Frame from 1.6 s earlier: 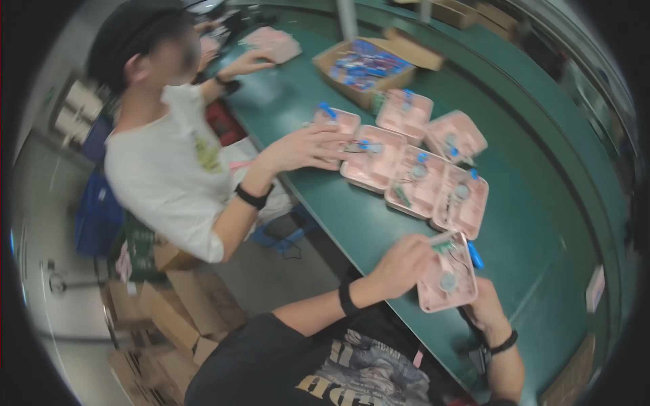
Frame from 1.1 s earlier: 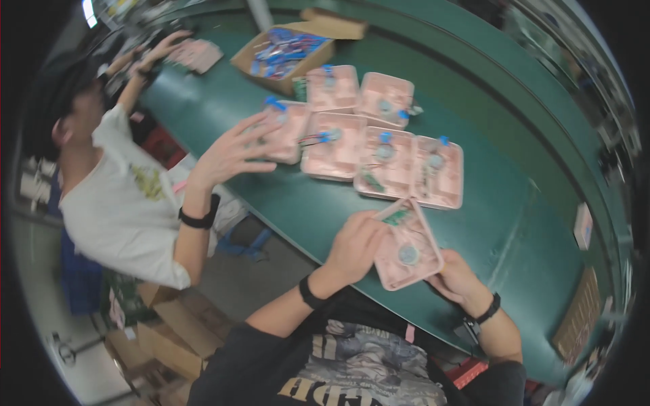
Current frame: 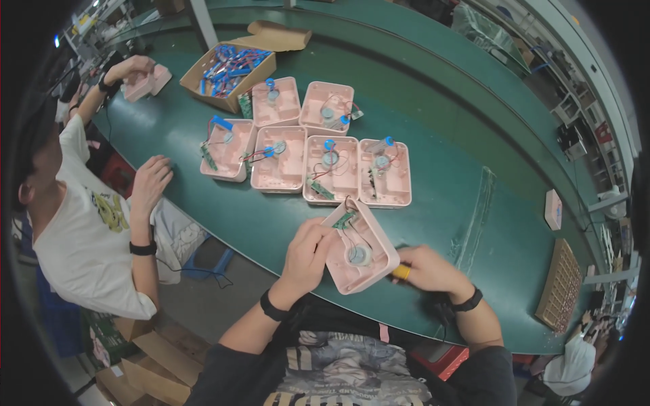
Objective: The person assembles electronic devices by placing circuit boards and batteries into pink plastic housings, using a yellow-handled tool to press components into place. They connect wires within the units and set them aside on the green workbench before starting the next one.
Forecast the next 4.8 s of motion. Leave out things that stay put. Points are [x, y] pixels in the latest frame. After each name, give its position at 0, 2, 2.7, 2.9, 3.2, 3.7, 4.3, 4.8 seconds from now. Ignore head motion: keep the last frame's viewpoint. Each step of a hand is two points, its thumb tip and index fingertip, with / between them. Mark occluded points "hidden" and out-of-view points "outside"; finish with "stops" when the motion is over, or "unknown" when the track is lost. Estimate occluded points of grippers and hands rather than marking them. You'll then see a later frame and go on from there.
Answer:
pink plastic housing: [359, 247] [382, 281] [376, 266] [369, 262] [356, 260] [352, 257] [404, 249] [476, 151]
pink plastic housing: [385, 173] [385, 173] [385, 173] [385, 173] [385, 173] [385, 173] [385, 173] [379, 195]
blue battery: hidden [388, 246] [396, 262] [386, 264] [381, 260] [370, 257] [419, 252] [486, 156]
blue battery: [385, 143] [385, 143] [385, 143] [385, 143] [385, 143] [385, 143] [385, 143] [387, 167]
green circuit board: [344, 219] [356, 249] [356, 242] [356, 239] [357, 239] [359, 240] [398, 222] hidden
green circuit board: [372, 183] [372, 183] [372, 183] [372, 183] [372, 183] [372, 183] [372, 183] [365, 206]
left hand: [330, 240]/[332, 236] [336, 257]/[340, 253] [342, 253]/[346, 247] [343, 252]/[346, 246] [346, 251]/[346, 247] [348, 252]/[345, 248] [335, 241]/[335, 217] [361, 241]/[358, 216]
right hand: [389, 266]/[384, 264] [376, 258]/[364, 233] [376, 272]/[380, 253] [372, 269]/[380, 254] [375, 267]/[384, 251] [387, 285]/[386, 260] [416, 291]/[416, 282] [476, 179]/[479, 170]

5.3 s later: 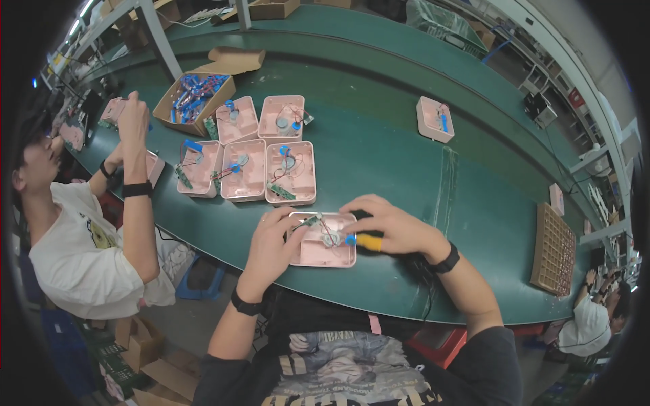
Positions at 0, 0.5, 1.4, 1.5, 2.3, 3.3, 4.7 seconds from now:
pink plastic housing: [323, 240] [324, 246] [330, 250] [329, 251] [331, 252] [323, 260] [315, 253]
blue battery: [350, 240] [368, 205] [373, 205] [373, 205] [373, 205] [373, 205] hidden
green circuit board: [308, 222] [317, 226] [332, 215] [331, 218] [354, 215] [320, 221] [312, 215]
left hand: [302, 231]/[299, 223] [306, 229]/[307, 227] [305, 250]/[305, 217] [306, 251]/[307, 218] [312, 257]/[308, 248] [307, 261]/[304, 252] [294, 254]/[295, 244]
right hand: [358, 243]/[342, 224] [366, 218]/[362, 199] [351, 227]/[351, 219] [351, 229]/[350, 221] [370, 237]/[370, 224] [322, 262]/[315, 247] [332, 233]/[323, 216]

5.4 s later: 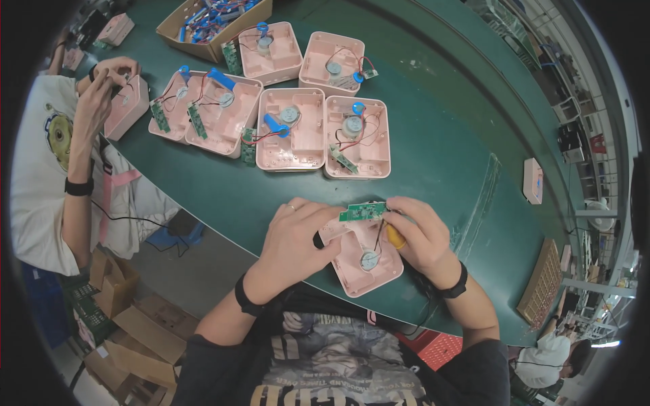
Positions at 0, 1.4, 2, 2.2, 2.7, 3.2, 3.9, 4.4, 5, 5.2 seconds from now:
pink plastic housing: [363, 253] [390, 262] [380, 264] [382, 263] [391, 264] [388, 263] [470, 186] [524, 156] stops
pink plastic housing: [356, 137] [356, 137] [356, 137] [356, 137] [356, 137] [356, 137] [353, 154] [343, 228] stops
blue battery: hidden [405, 219] [385, 241] [389, 254] [397, 255] [394, 255] [476, 194] [530, 163] stops
blue battery: [357, 109] [357, 109] [357, 109] [357, 109] [357, 109] [357, 109] [356, 126] [362, 231] [400, 201] [393, 204]
green circuit board: [364, 211] [344, 218] [343, 220] [344, 219] [344, 218] [345, 220] [448, 143] hidden hidden hidden
green circuit board: [343, 160] [343, 160] [343, 160] [343, 160] [343, 160] [343, 160] [330, 172] [326, 205] [355, 198] [353, 196]
left hand: [333, 240]/[339, 213] [334, 239]/[336, 229] [334, 238]/[337, 227] [334, 237]/[336, 226] [331, 236]/[337, 226] [332, 238]/[337, 228] [343, 215]/[338, 184] [313, 215]/[304, 197] [336, 198]/[328, 190] [339, 190]/[332, 185]
right hand: [384, 228]/[385, 216] [390, 226]/[390, 203] [374, 244]/[371, 224] [380, 238]/[370, 221] [375, 237]/[368, 225] [381, 252]/[383, 235] [447, 204]/[455, 199] [444, 161]/[452, 143] [390, 211]/[386, 193] [388, 211]/[389, 190]

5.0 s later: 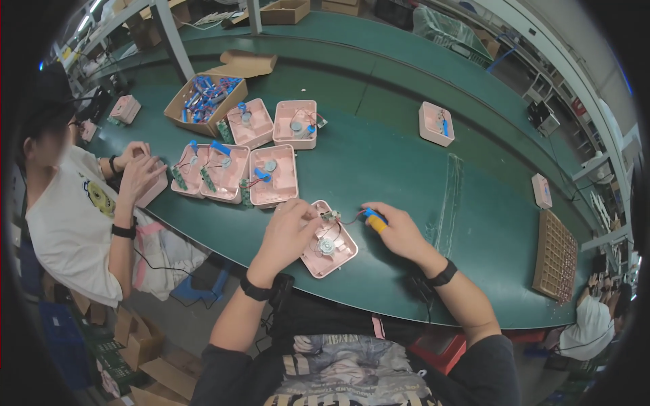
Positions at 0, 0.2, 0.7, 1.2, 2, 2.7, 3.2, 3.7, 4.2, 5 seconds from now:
pink plastic housing: [326, 241] [326, 242] [325, 241] [339, 256] [339, 263] [342, 258] [340, 261] [341, 263] [341, 258] [337, 257]
blue battery: [374, 215] [365, 217] [370, 216] [375, 214] [369, 218] [364, 221] [379, 213] [379, 213] [362, 225] [368, 217]
green circuit board: [329, 215] [326, 214] [322, 224] [343, 213] [321, 242] [324, 236] stops
left hand: [317, 221]/[311, 217] [318, 214]/[313, 213] [310, 222]/[310, 215] [316, 252]/[316, 229] [321, 255]/[318, 238] [319, 253]/[320, 245] stops
right hand: [367, 225]/[361, 212] [363, 223]/[358, 206] [342, 238]/[336, 225] [361, 227]/[359, 219] [349, 245]/[339, 234] [370, 236]/[358, 224] [345, 245]/[336, 234] [344, 248]/[336, 238] [373, 231]/[364, 216] [345, 269]/[340, 252]

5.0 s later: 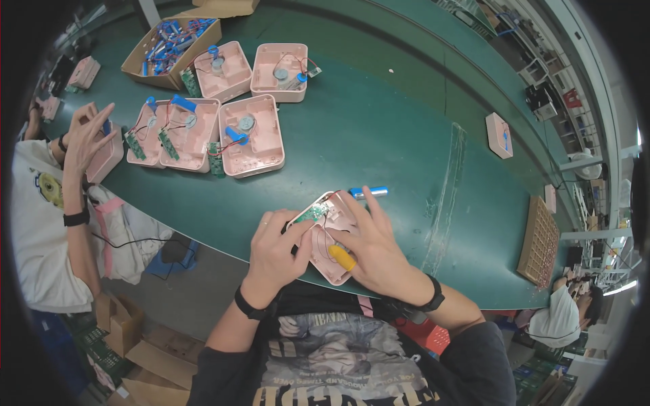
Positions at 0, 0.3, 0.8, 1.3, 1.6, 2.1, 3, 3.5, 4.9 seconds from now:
pink plastic housing: [330, 239] [333, 239] [336, 237] [319, 241] [307, 243] [188, 233] [186, 225] [246, 233] [387, 68]
pink plastic housing: [251, 135] [251, 135] [251, 135] [251, 135] [251, 135] [251, 135] [251, 135] [251, 135] [242, 232]
blue battery: [369, 192] [369, 192] [369, 192] [359, 198] [323, 204] [265, 221] [260, 225] [280, 226] [402, 79]
blue battery: [237, 135] [237, 135] [237, 135] [237, 135] [237, 135] [237, 135] [237, 135] [237, 135] [246, 217]
green circuit board: [311, 214] [311, 214] [312, 213] [308, 214] [305, 214] [261, 212] [258, 210] [268, 212] hidden
green circuit board: [215, 158] [215, 158] [215, 158] [215, 158] [215, 158] [215, 158] [215, 158] [215, 158] [238, 185]
right hand: [338, 251]/[333, 231] [355, 248]/[350, 227] [360, 239]/[353, 215] [358, 215]/[351, 187] [330, 218]/[321, 189] [289, 228]/[275, 204] [299, 232]/[288, 211] [331, 281]/[318, 264] [259, 230]/[255, 207]

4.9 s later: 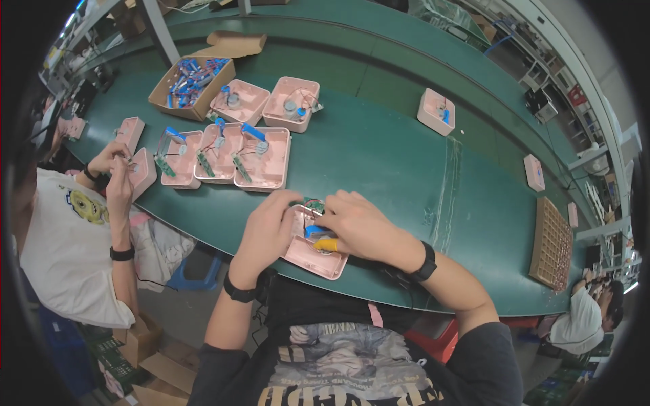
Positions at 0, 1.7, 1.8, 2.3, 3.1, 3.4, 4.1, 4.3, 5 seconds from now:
pink plastic housing: [317, 244] [323, 246] [323, 247] [331, 252] [331, 252] [333, 251] [335, 248] [333, 246] [326, 238]
blue battery: [317, 231] [349, 204] [351, 203] [344, 205] hidden hidden [355, 202] [353, 211] [332, 202]
green circuit board: [314, 205] [321, 211] [322, 210] [312, 231] [316, 225] [315, 223] [317, 224] [314, 222] [305, 218]
left hand: [290, 213]/[300, 197] [300, 253]/[287, 213] [302, 252]/[289, 212] [311, 244]/[307, 224] [316, 240]/[313, 234] [314, 242]/[312, 236] [314, 240]/[315, 235] [311, 241]/[310, 237] [303, 237]/[300, 234]
right hand: [326, 243]/[321, 224] [346, 224]/[344, 211] [347, 224]/[346, 212] [343, 236]/[335, 225] [346, 233]/[342, 224] [344, 232]/[339, 224] [349, 218]/[340, 206] [357, 217]/[345, 202] [365, 245]/[352, 226]

